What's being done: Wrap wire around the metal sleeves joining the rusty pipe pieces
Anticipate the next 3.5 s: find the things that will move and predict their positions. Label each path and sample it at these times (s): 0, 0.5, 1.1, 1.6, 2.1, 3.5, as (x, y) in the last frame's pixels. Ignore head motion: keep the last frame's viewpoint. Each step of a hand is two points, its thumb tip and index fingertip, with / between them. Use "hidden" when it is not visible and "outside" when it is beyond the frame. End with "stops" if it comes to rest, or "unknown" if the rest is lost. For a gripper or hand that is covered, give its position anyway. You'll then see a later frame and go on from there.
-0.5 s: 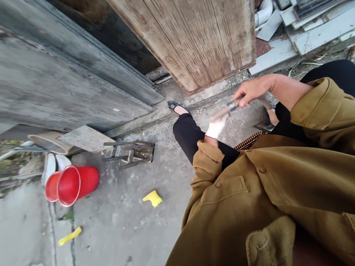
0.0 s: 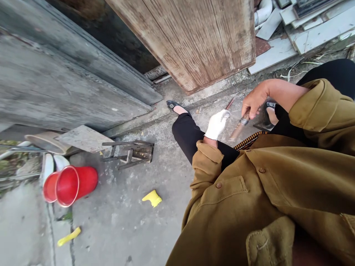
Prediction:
rusty bent pipe with metal sleeve: (247, 116) (232, 79) (237, 103) (247, 116) (230, 97) (236, 99)
left hand: (230, 113)/(231, 115) (237, 115)/(237, 119) (226, 109)/(227, 112) (232, 117)/(234, 118) (231, 113)/(234, 116) unknown
right hand: (252, 117)/(252, 118) (229, 85)/(228, 88) (238, 109)/(239, 109) (250, 118)/(250, 117) (228, 103)/(231, 103) (240, 105)/(239, 107)

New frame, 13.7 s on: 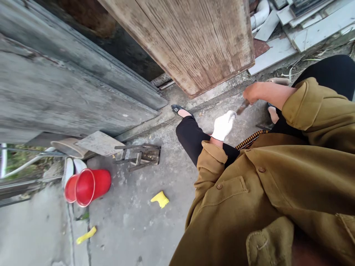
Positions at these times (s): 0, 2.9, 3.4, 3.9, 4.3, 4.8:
rusty bent pipe with metal sleeve: (246, 103) (232, 80) (251, 113) (233, 80) (248, 118) (240, 94)
left hand: (235, 114)/(237, 117) (236, 114)/(237, 116) (234, 114)/(234, 117) (237, 113)/(239, 115) (230, 113)/(230, 110) (237, 114)/(237, 118)
right hand: (251, 104)/(252, 102) (232, 87)/(232, 90) (257, 112)/(254, 112) (236, 87)/(236, 89) (255, 116)/(252, 119) (243, 98)/(243, 94)

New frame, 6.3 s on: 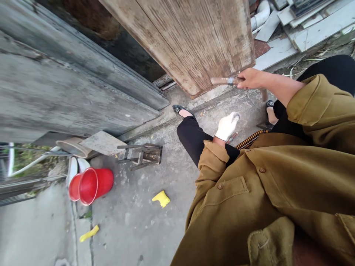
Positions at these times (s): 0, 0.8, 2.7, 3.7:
rusty bent pipe with metal sleeve: (236, 81) (233, 93) (239, 85) (242, 94)
small coil of thin wire: (230, 114) (228, 114) (237, 117) (235, 116)
right hand: (239, 87)/(239, 87) (235, 101)/(232, 100) (241, 91)/(242, 87) (245, 97)/(246, 94)

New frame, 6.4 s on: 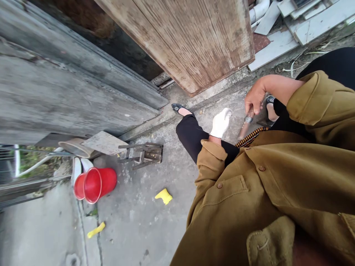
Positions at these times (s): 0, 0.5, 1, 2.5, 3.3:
rusty bent pipe with metal sleeve: (250, 116) (234, 91) (235, 104) (245, 118) (231, 92)
small coil of thin wire: (228, 113) (237, 116) hidden (229, 113) (227, 110)
short thin rusty pipe piece: hidden (242, 134) hidden (247, 129) (246, 123)
left hand: (229, 112)/(233, 113) (238, 117)/(240, 118) (230, 112)/(233, 113) (230, 112)/(233, 112) (231, 109)/(232, 109)
right hand: (256, 109)/(253, 113) (237, 98)/(238, 97) (241, 109)/(240, 109) (252, 117)/(251, 120) (236, 98)/(236, 98)

